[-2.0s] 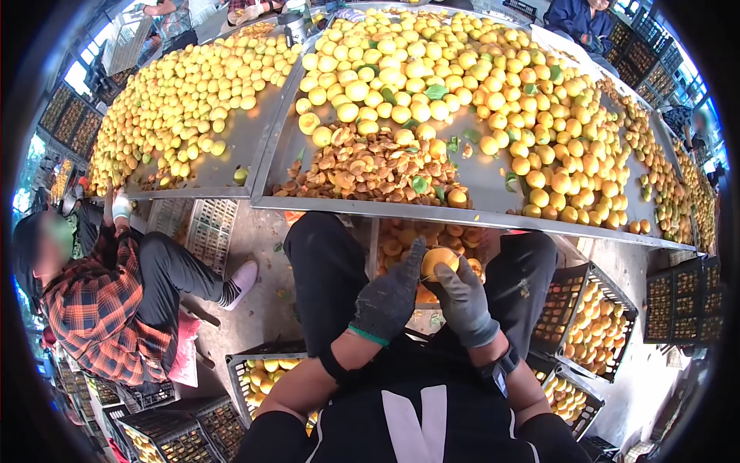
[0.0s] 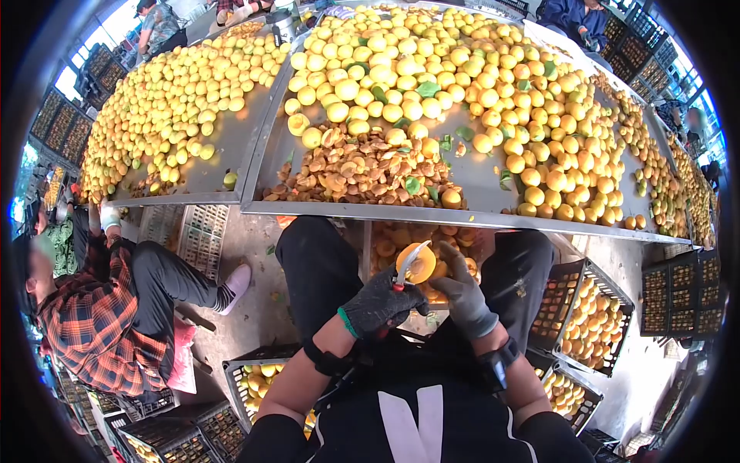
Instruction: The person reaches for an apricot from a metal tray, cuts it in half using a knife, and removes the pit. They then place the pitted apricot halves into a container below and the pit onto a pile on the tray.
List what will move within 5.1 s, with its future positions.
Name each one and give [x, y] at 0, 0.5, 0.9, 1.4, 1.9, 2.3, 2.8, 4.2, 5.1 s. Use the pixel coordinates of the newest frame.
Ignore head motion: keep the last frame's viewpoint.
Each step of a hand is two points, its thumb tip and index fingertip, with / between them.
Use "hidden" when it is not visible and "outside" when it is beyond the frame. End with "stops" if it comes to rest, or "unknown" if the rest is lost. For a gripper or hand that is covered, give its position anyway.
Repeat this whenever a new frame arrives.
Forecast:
curved knife with red handle: [401, 278] [379, 260] [377, 262] [363, 250] [366, 238] [354, 256] [358, 274] [370, 282] [360, 258]
orange-yellow apricot: [416, 263] [438, 289] [425, 298] [408, 336] [405, 320] [403, 325] [404, 337] [420, 317] [422, 333]
left hand: [420, 299]/[424, 277] [406, 280]/[412, 253] [405, 276]/[409, 253] [391, 261]/[394, 237] [373, 237]/[372, 211] [380, 250]/[379, 234] [388, 278]/[385, 260] [412, 268]/[412, 259] [391, 247]/[400, 248]
right hand: [436, 286]/[431, 260] [440, 287]/[432, 272] [419, 279]/[415, 274] [398, 314]/[381, 319] [396, 306]/[389, 309] [407, 314]/[394, 304] [400, 328]/[384, 314] [406, 328]/[411, 302] [397, 350]/[407, 334]

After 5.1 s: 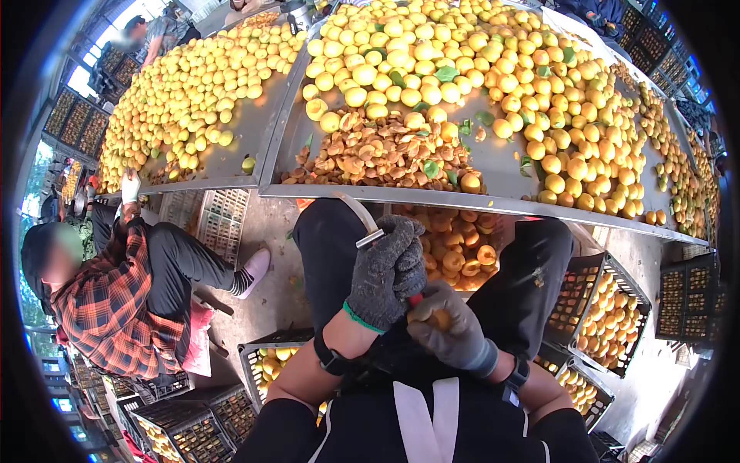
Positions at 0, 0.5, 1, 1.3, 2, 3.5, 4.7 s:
curved knife with red handle: [373, 237] [360, 223] [381, 245] [379, 236] [345, 238] [397, 231] [427, 252]
orange-yellow apricot: [435, 317] [441, 294] [438, 299] [438, 306] [435, 168] hidden hidden
orange-yellow apricot: hidden hidden hidden hidden hidden [534, 212] [459, 292]
left hand: [405, 227]/[414, 228] [384, 204]/[394, 205] [418, 231]/[422, 229] [411, 224]/[419, 226] [355, 225]/[361, 228] [429, 237]/[423, 249] [425, 258]/[421, 246]
right hand: [408, 334]/[419, 317] [433, 313]/[439, 262] [429, 318]/[430, 281] [423, 316]/[426, 293] [443, 154]/[433, 149] [551, 196]/[523, 194] [464, 259]/[452, 253]

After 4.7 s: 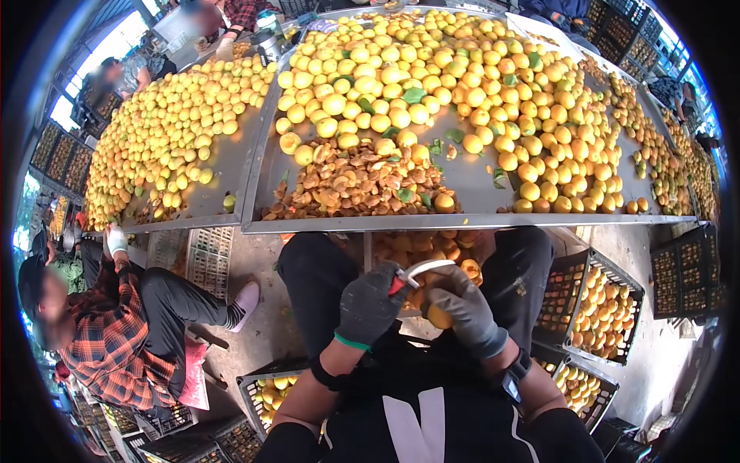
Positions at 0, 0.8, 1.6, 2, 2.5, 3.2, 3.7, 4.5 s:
curved knife with red handle: [406, 278] [422, 301] [424, 290] [418, 299] [414, 298] [414, 289] [420, 322] [419, 309]
orange-yellow apricot: [439, 313] [437, 306] [443, 297] [442, 307] [433, 301] [469, 281] [463, 300] [453, 293]
left hand: [404, 284]/[399, 272] [412, 312]/[411, 293] [412, 309]/[413, 285] [424, 327]/[422, 298] [413, 313]/[402, 294] [429, 317]/[422, 269] [425, 336]/[420, 314] [414, 322]/[417, 297]
right hand: [440, 281]/[429, 276] [419, 311]/[432, 292] [458, 291]/[442, 276] [442, 309]/[440, 286] [446, 281]/[424, 290] [472, 309]/[470, 261] [459, 332]/[459, 288] [435, 319]/[448, 279]

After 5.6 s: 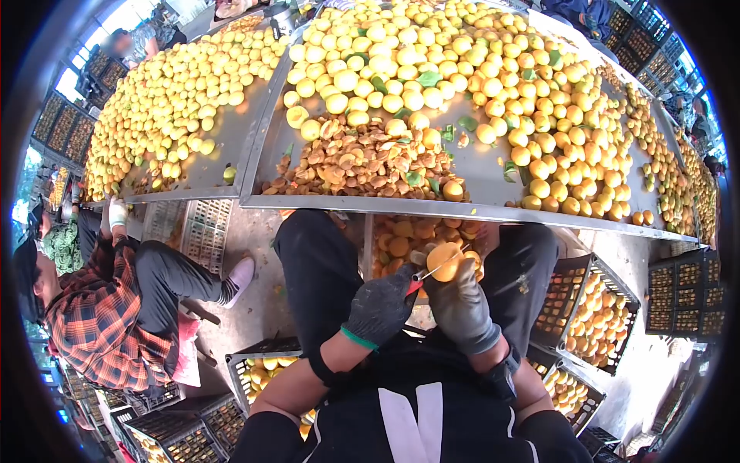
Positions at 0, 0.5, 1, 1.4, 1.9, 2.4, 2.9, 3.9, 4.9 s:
curved knife with red handle: [419, 280] [415, 281] [419, 282] [418, 289] [415, 288] [418, 283] [420, 282] [381, 247] [341, 246]
orange-yellow apricot: [446, 262] [441, 265] [443, 268] [442, 272] [437, 273] [440, 270] [441, 269] [410, 324] [415, 302]
left hand: [415, 289]/[409, 269] [407, 293]/[405, 271] [414, 291]/[414, 259] [418, 291]/[427, 241] [408, 301]/[411, 247] [428, 289]/[432, 240] [428, 288]/[429, 241] [407, 263]/[419, 236] [367, 232]/[367, 226]
right hand: [455, 270]/[435, 250] [447, 269]/[435, 246] [454, 266]/[433, 252] [436, 282]/[437, 248] [425, 287]/[434, 249] [428, 288]/[441, 245] [434, 278]/[440, 251] [408, 311]/[389, 305] [399, 313]/[404, 286]

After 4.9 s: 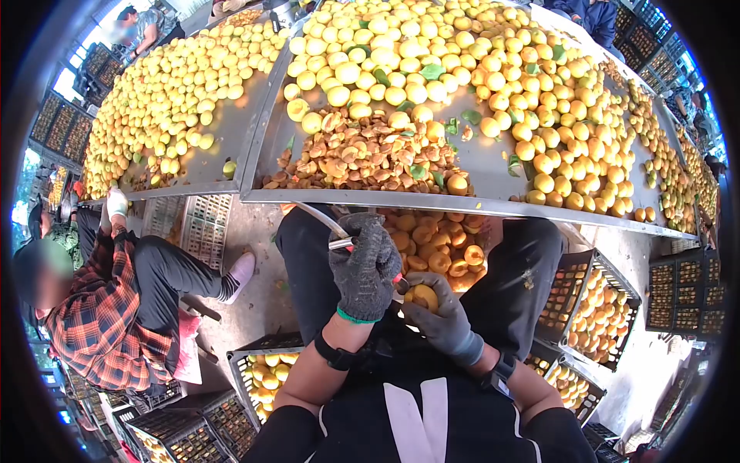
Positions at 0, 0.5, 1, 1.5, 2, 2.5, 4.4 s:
curved knife with red handle: [346, 242] [349, 242] [373, 257] [377, 245] [376, 236] [338, 229] [386, 239]
orange-yellow apricot: [421, 299] [422, 299] [425, 300] [423, 306] [423, 317] [428, 294] hidden
yellow apricot: [543, 183] [543, 183] [543, 183] [543, 183] [543, 183] [543, 183] [503, 194]
left hand: [373, 227]/[373, 221] [379, 227]/[380, 221] [410, 245]/[403, 234] [414, 239]/[410, 236] [413, 232]/[410, 232] [359, 218]/[370, 219] [410, 244]/[409, 243]
right hand: [404, 310]/[409, 282] [404, 307]/[414, 280] [407, 308]/[417, 282] [405, 318]/[413, 297] [402, 333]/[412, 312] [426, 288]/[416, 281] [526, 176]/[494, 166]

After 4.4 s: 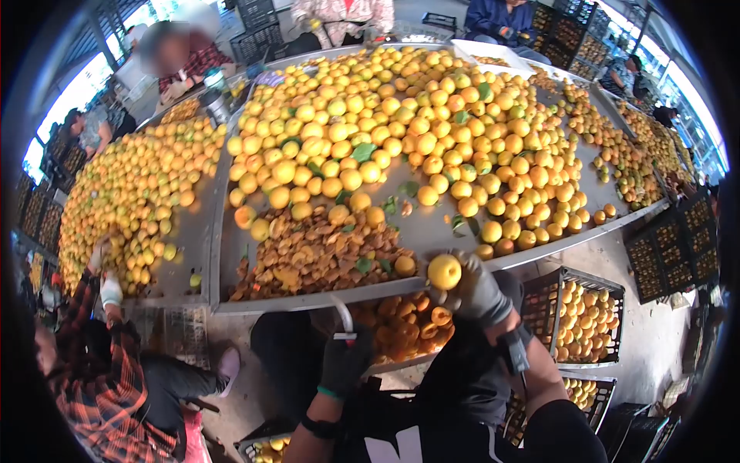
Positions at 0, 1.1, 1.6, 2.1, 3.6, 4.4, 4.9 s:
curved knife with red handle: [346, 336] [379, 373] [392, 384] [393, 384] [398, 389] [396, 386] [394, 378]
yellow apricot: [444, 272] [407, 373] [406, 383] [406, 385] [414, 389] [416, 391] [411, 381]
left hand: [368, 336]/[367, 335] [389, 389]/[381, 373] [392, 389]/[381, 376] [391, 394]/[384, 379] [396, 404]/[391, 383] [385, 397]/[386, 379] [388, 391]/[385, 373]
right hand: [458, 261]/[429, 253] [417, 357]/[393, 356] [413, 373]/[397, 371] [415, 365]/[398, 373] [407, 394]/[401, 375] [402, 405]/[404, 379] [404, 395]/[407, 366]

